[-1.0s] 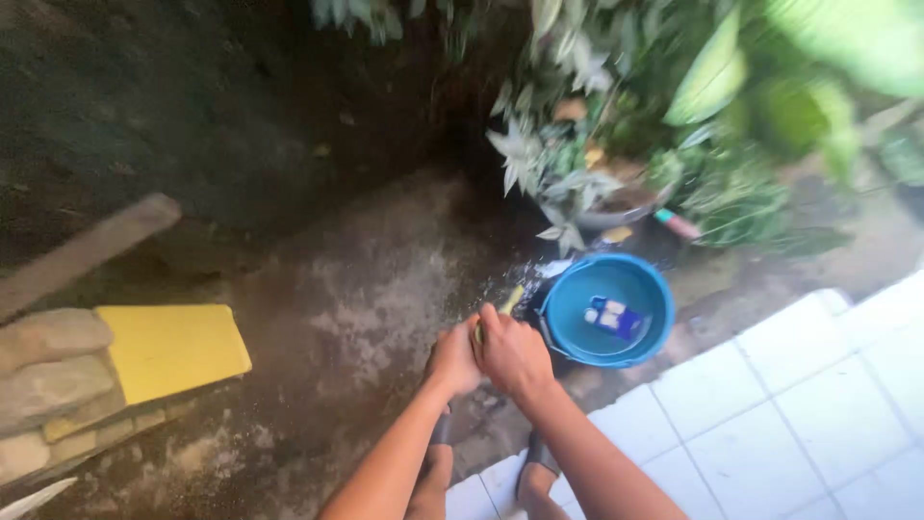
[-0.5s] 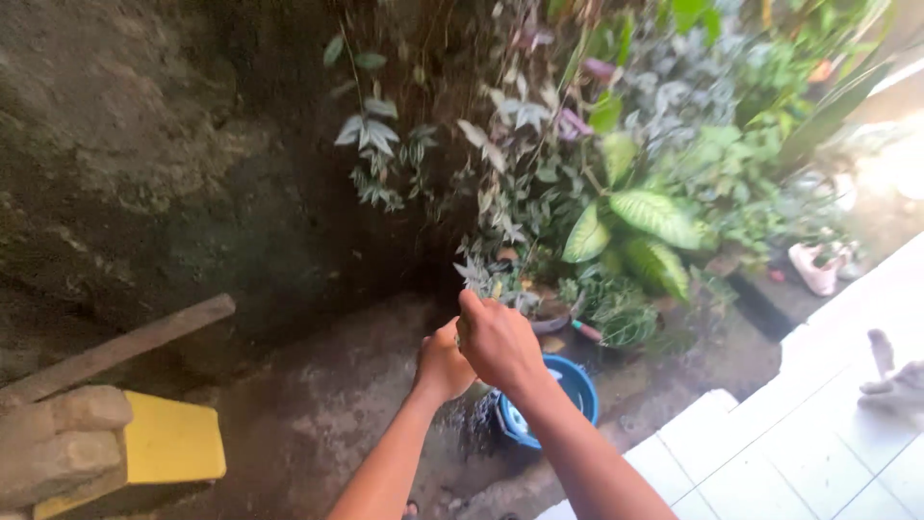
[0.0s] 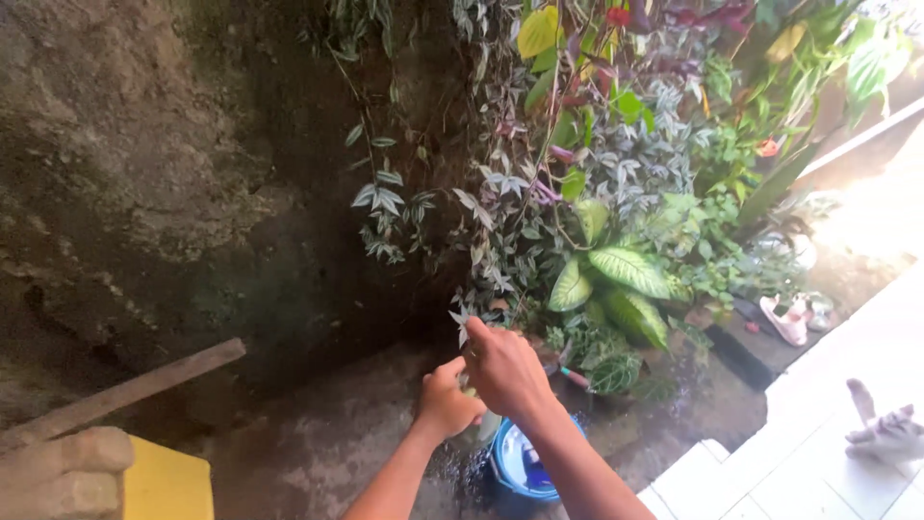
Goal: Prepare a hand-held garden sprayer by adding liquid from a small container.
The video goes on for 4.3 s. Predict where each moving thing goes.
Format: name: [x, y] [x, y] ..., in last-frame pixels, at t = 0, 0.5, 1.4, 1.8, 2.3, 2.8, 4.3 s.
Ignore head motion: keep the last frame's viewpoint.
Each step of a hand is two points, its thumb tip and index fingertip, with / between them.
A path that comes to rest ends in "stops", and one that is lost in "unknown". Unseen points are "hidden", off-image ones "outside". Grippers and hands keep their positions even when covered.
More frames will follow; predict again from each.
green hand-pump garden sprayer: [476, 400] [485, 408] [483, 414] [449, 413] [455, 401] [458, 405] [508, 406]
left hand: [482, 398]/[480, 368] [484, 402]/[486, 373] [480, 394]/[482, 372] [454, 391]/[455, 374] [454, 382]/[459, 363] [460, 386]/[467, 353] [515, 380]/[521, 367]
right hand: [464, 348]/[472, 343] [473, 351]/[479, 339] [474, 337]/[482, 326] [444, 339]/[450, 333] [439, 330]/[447, 319] [451, 325]/[461, 316] [515, 317]/[521, 310]

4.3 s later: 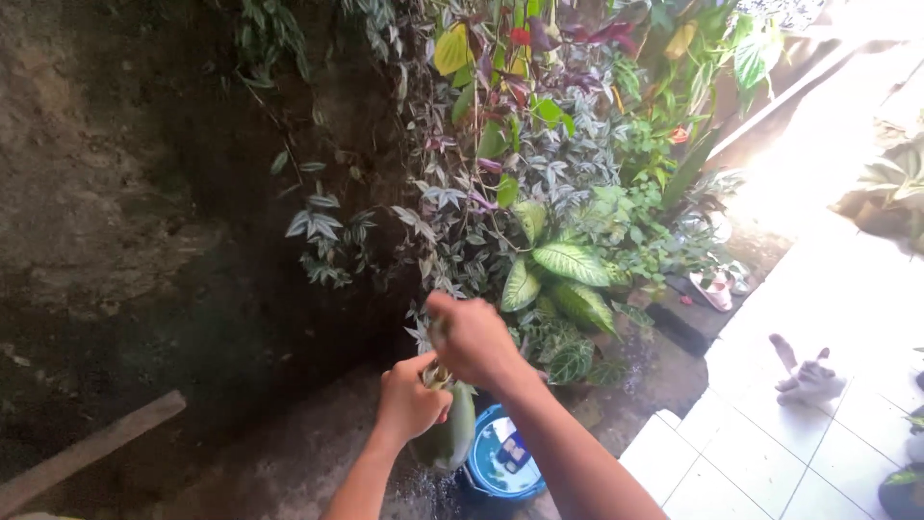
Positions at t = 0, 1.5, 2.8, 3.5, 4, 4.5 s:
green hand-pump garden sprayer: [443, 415] [434, 433] [437, 438] [428, 430] [415, 450] [420, 423]
left hand: [449, 389]/[453, 376] [437, 402]/[444, 389] [438, 398]/[439, 387] [409, 416]/[396, 413] [394, 453]/[377, 445] [399, 420]/[401, 449]
right hand: [435, 331]/[440, 324] [430, 341]/[434, 333] [419, 367]/[434, 358] [436, 385]/[441, 352] [451, 411]/[424, 414] [446, 391]/[420, 427]

